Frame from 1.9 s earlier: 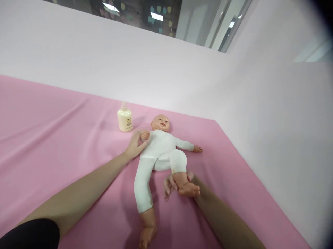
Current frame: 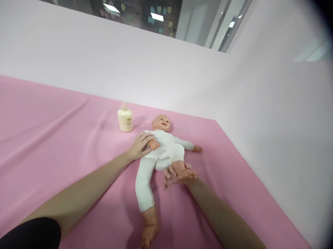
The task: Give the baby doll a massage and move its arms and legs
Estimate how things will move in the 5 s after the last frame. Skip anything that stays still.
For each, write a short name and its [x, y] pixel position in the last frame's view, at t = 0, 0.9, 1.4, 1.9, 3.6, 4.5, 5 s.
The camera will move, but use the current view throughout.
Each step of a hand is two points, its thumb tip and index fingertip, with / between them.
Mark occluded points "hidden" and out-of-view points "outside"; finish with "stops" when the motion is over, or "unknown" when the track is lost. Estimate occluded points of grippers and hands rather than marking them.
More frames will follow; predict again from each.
left hand: [152, 148]/[155, 139] [145, 135]/[144, 130] [136, 129]/[135, 128] [148, 140]/[150, 133] [147, 139]/[148, 133] [150, 148]/[157, 141] [151, 147]/[157, 141]
right hand: [184, 163]/[175, 175] [185, 173]/[172, 183] [184, 201]/[171, 203] [185, 161]/[178, 172] [188, 173]/[177, 183] [178, 153]/[172, 166] [178, 154]/[171, 166]

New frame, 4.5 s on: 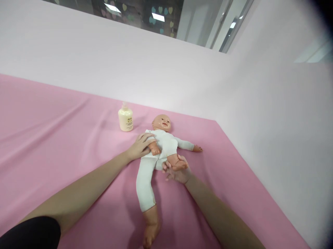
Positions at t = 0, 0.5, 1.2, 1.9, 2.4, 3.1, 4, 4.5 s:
left hand: [150, 148]/[157, 141] [151, 147]/[157, 141] [152, 147]/[157, 140] [152, 147]/[158, 140] [153, 150]/[158, 140] [153, 151]/[159, 141] [155, 154]/[159, 140] [155, 151]/[158, 140]
right hand: [178, 153]/[172, 166] [178, 154]/[171, 166] [177, 154]/[171, 166] [177, 155]/[170, 166] [176, 156]/[169, 168] stops

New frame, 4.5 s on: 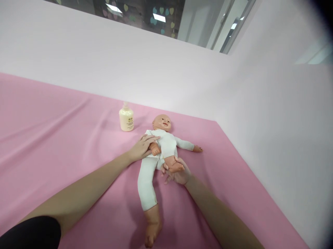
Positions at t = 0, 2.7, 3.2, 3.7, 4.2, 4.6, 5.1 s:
left hand: [155, 151]/[159, 140] [151, 143]/[156, 138] [130, 127]/[130, 123] unknown
right hand: [175, 157]/[168, 169] [177, 154]/[171, 166] [184, 194]/[168, 199] [183, 174]/[165, 191] [173, 183]/[168, 185] [186, 157]/[181, 158] [195, 150]/[188, 149]

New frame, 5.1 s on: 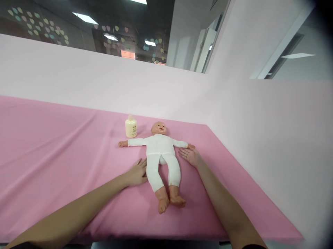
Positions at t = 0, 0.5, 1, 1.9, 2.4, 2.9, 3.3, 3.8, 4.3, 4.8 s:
left hand: [150, 177]/[157, 165] [154, 181]/[167, 171] [152, 190]/[162, 187] [145, 163]/[153, 176] [146, 161]/[154, 174] [141, 156]/[147, 171] [147, 154]/[153, 164] [135, 193]/[148, 194] unknown
right hand: [189, 147]/[183, 147] [185, 142]/[182, 141] [187, 140]/[183, 139] [171, 146]/[172, 139] [169, 148]/[167, 142] [168, 149]/[166, 142] [166, 152]/[162, 146] [186, 138]/[190, 134] unknown

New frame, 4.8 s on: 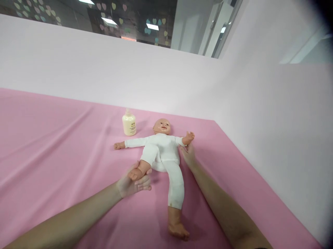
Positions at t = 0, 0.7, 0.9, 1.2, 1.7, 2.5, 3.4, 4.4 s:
left hand: [141, 160]/[147, 175] [148, 163]/[154, 178] [144, 191]/[154, 202] [133, 229]/[151, 225] [138, 173]/[142, 188] [145, 159]/[149, 173] [146, 160]/[150, 175] [146, 162]/[151, 176]
right hand: [181, 144]/[184, 135] [174, 152]/[171, 145] [182, 143]/[187, 135] unknown

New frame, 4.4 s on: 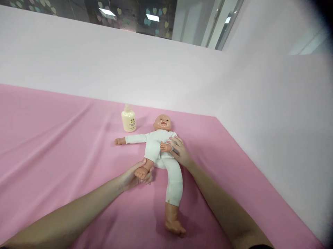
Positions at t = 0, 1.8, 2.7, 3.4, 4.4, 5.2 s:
left hand: [145, 158]/[151, 172] [129, 185]/[137, 203] [142, 184]/[150, 199] [140, 164]/[143, 182] [146, 157]/[150, 172] [148, 158]/[152, 174]

